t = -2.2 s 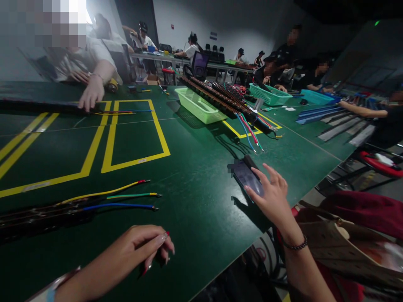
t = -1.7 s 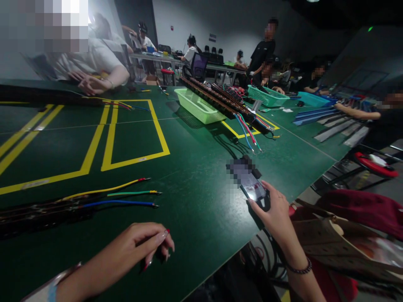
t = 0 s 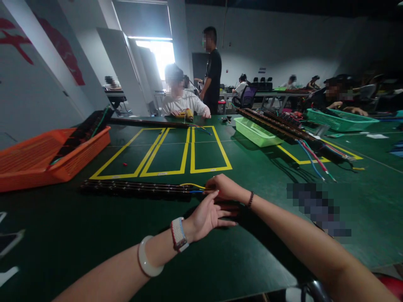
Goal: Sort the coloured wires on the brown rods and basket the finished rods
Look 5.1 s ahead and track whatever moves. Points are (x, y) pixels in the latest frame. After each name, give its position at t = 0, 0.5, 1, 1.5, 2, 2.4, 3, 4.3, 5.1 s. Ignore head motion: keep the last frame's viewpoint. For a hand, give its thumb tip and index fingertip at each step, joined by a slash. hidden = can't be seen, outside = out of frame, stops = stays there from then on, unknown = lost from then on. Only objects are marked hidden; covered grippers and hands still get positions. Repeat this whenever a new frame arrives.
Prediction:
left hand: (219, 192)/(232, 199) (205, 190)/(210, 192) (207, 188)/(210, 191) (211, 188)/(216, 187) (212, 191)/(216, 189) (210, 189)/(217, 188) (210, 189)/(217, 195) unknown
right hand: (206, 192)/(209, 194) (207, 196)/(209, 197) (212, 195)/(214, 196) (215, 183)/(214, 182) (209, 182)/(211, 181) (221, 193)/(225, 193) (219, 192)/(223, 193) (221, 198)/(219, 201) (204, 201)/(203, 190)

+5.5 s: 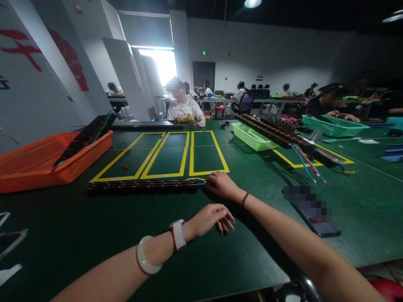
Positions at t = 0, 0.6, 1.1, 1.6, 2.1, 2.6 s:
brown rod with three coloured wires: (144, 185) (144, 185) (203, 142) (258, 131) stops
left hand: (230, 211)/(233, 221) (230, 212)/(233, 223) (229, 212)/(232, 224) (229, 212)/(233, 224) (229, 212)/(233, 224) (212, 213)/(212, 219)
right hand: (206, 187)/(206, 182) (188, 191)/(192, 181) (233, 147)/(237, 137) (268, 136)/(276, 135) (260, 140)/(271, 135) (192, 205)/(186, 191)

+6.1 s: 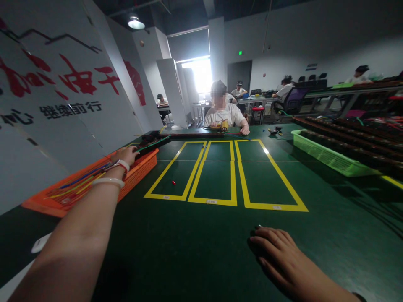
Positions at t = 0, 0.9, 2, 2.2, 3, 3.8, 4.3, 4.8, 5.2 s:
brown rod with long green wire and white cable tie: hidden (175, 169) (313, 185) (262, 227) hidden outside stops
right hand: (264, 262)/(250, 243) (275, 259)/(263, 236) (290, 140)/(274, 151) (240, 199)/(229, 190) unknown

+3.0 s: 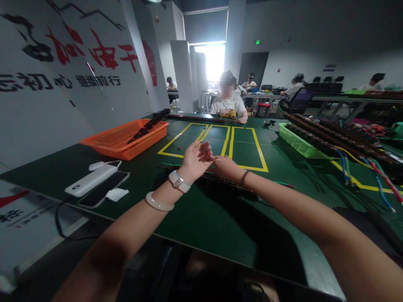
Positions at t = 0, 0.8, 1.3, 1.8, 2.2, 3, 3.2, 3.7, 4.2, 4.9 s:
brown rod with long green wire and white cable tie: hidden (215, 179) (215, 179) (215, 179) (215, 179) (215, 179) (215, 179) (215, 179) (211, 173) (205, 171)
left hand: (201, 143)/(207, 144) (278, 201)/(281, 210) (278, 195)/(278, 203) (278, 193)/(282, 202) (277, 191)/(282, 199) (302, 205)/(307, 219) (296, 224)/(292, 218) (281, 226)/(270, 222) (274, 203)/(275, 221) (260, 195)/(268, 200)

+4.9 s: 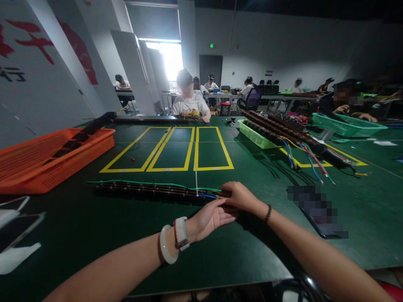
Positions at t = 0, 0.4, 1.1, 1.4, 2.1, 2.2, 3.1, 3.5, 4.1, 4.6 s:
left hand: (226, 199)/(234, 202) (213, 187)/(219, 191) (210, 189)/(221, 192) (212, 191)/(221, 195) (209, 188)/(219, 186) (209, 188)/(218, 187) (207, 189)/(220, 195) (207, 188)/(221, 190) (209, 188)/(221, 190) (209, 189)/(218, 197)
right hand: (220, 197)/(222, 196) (217, 196)/(214, 193) (221, 189)/(220, 190) (220, 185)/(219, 187) (219, 194)/(220, 190) (219, 195)/(219, 190) (221, 185)/(226, 188) (223, 190)/(225, 187) (225, 197)/(222, 196) (225, 191)/(224, 192)

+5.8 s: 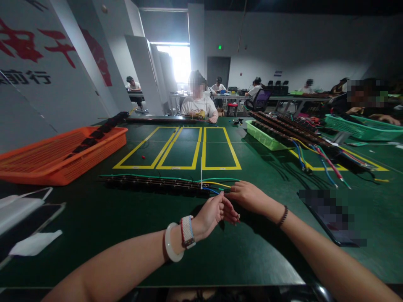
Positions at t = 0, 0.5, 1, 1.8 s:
left hand: (223, 191)/(232, 207) (223, 191)/(233, 207) (222, 192)/(232, 206) (220, 189)/(228, 191)
right hand: (230, 199)/(224, 197) (231, 191)/(228, 181) (226, 196)/(229, 192) (229, 193)/(224, 189)

